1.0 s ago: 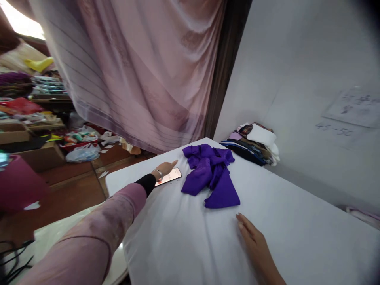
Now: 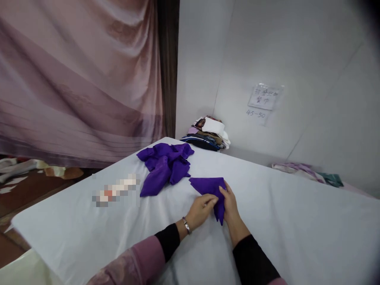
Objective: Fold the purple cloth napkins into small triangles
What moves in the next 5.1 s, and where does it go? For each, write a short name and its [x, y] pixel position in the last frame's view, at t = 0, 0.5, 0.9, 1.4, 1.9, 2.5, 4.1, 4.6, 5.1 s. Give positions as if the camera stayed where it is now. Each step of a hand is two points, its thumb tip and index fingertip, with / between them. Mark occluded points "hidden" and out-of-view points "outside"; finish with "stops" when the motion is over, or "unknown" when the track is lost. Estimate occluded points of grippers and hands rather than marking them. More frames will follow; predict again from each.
purple cloth napkin: [211, 192] [210, 192] [207, 188] [207, 194] [225, 227] [220, 224] [198, 217] [228, 222] [227, 229]
left hand: [217, 200]/[221, 203] [204, 186]/[207, 187] [200, 181]/[202, 182] [200, 179]/[198, 178] unknown
right hand: [220, 186]/[221, 177] [221, 186]/[220, 180] [211, 191]/[218, 180] [234, 194]/[231, 187] [299, 217]/[293, 212] [264, 239]/[260, 234] [221, 261]/[216, 250] [321, 262]/[301, 254] [269, 222]/[263, 216]

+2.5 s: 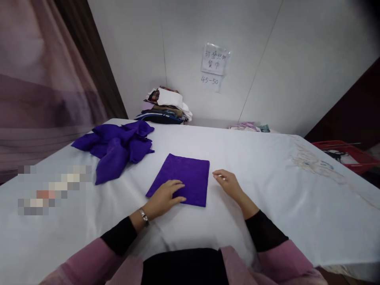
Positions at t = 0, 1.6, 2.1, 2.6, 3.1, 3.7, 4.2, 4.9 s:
purple cloth napkin: [183, 180] [164, 182] [190, 175] [192, 182] [193, 182] [190, 185] [188, 185] [196, 184]
left hand: [184, 196]/[186, 186] [118, 175]/[119, 170] [146, 190]/[144, 185] [160, 170]/[162, 165] [162, 165]/[163, 164] [150, 182]/[151, 176] [149, 170]/[151, 162] [175, 180]/[184, 174]
right hand: [215, 176]/[212, 174] [188, 202]/[184, 198] [245, 174]/[237, 175] [221, 166]/[217, 164] [221, 164]/[220, 165] [231, 172]/[227, 167] [235, 169]/[231, 170] [245, 191]/[232, 186]

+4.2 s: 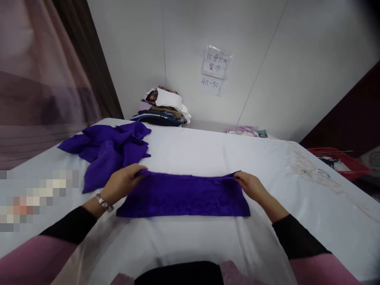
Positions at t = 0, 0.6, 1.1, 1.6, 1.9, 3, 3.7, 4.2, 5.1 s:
purple cloth napkin: [187, 195] [196, 196] [193, 152] [194, 150] [188, 184] [188, 194] [188, 194] [183, 196] [181, 192]
left hand: [146, 178]/[148, 170] [173, 189]/[184, 184] [145, 113]/[144, 113] [113, 156]/[119, 151] [124, 199]/[124, 196] [147, 169]/[145, 173] [147, 169]/[144, 171] [147, 168]/[144, 170] [151, 213]/[166, 203]
right hand: [237, 178]/[233, 179] [252, 208]/[238, 202] [252, 125]/[251, 124] [288, 173]/[285, 162] [269, 208]/[262, 201] [233, 175]/[231, 169] [233, 174]/[232, 167] [234, 176]/[233, 168] [254, 196]/[253, 188]

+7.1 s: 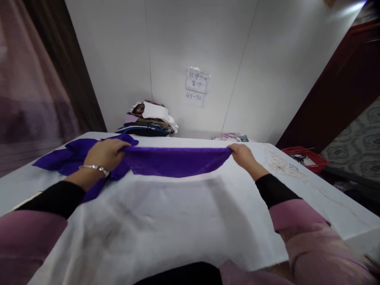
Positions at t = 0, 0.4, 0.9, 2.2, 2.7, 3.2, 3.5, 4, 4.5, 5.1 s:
purple cloth napkin: [177, 161] [177, 173] [176, 194] stops
left hand: [125, 145]/[128, 144] [119, 187]/[127, 182] [116, 217]/[125, 205] [152, 188]/[148, 179] [152, 181]/[148, 174] [158, 200]/[158, 186] [129, 214]/[138, 212] [127, 216]/[124, 204] [126, 209]/[116, 197] [117, 208]/[108, 205]
right hand: [233, 151]/[226, 150] [234, 177]/[225, 176] [229, 211]/[218, 196] [210, 184]/[211, 175] [200, 180]/[204, 171] [196, 195]/[200, 182] [220, 200]/[224, 187] [208, 217]/[208, 197] [190, 222]/[190, 200] [180, 224]/[181, 202]

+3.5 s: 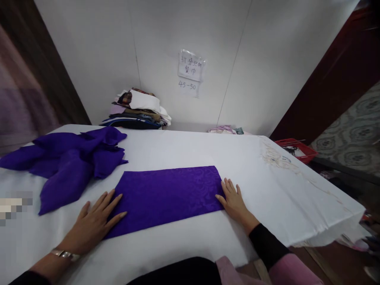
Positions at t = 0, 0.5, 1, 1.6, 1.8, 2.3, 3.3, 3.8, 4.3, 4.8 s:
left hand: [118, 216]/[128, 212] [114, 219]/[111, 206] [113, 211]/[102, 198] [101, 212]/[93, 208] [108, 215]/[100, 209] [107, 201]/[105, 190] [110, 188]/[112, 190] [113, 183]/[113, 186] [116, 178]/[114, 182] [131, 197]/[132, 188]
right hand: [215, 196]/[220, 182] [203, 214]/[203, 194] [185, 220]/[185, 197] [174, 224]/[175, 199] [174, 225]/[175, 201] [196, 197]/[198, 183] [217, 196]/[212, 194] [219, 196]/[214, 194] [212, 193]/[212, 183] [182, 207]/[181, 189]

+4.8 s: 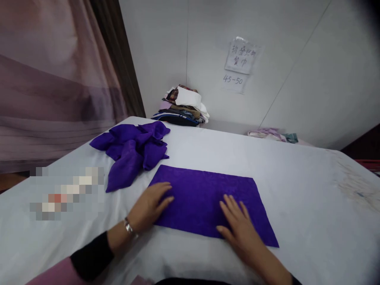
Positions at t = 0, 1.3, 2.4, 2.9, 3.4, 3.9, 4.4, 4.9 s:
purple cloth napkin: [205, 201] [200, 196] [240, 205] [237, 205] [234, 204] [234, 204] [238, 205] [238, 205]
left hand: [170, 197]/[171, 186] [152, 194]/[147, 189] [268, 212]/[266, 213] [218, 221]/[216, 201] [220, 215]/[217, 195] [222, 205]/[218, 187] [230, 228]/[231, 202] [230, 231]/[229, 203]
right hand: [219, 226]/[219, 202] [205, 215]/[205, 197] [268, 201]/[254, 202] [263, 209]/[256, 189] [265, 211]/[265, 193] [267, 223]/[264, 204] [258, 234]/[255, 210] [249, 241]/[244, 212]

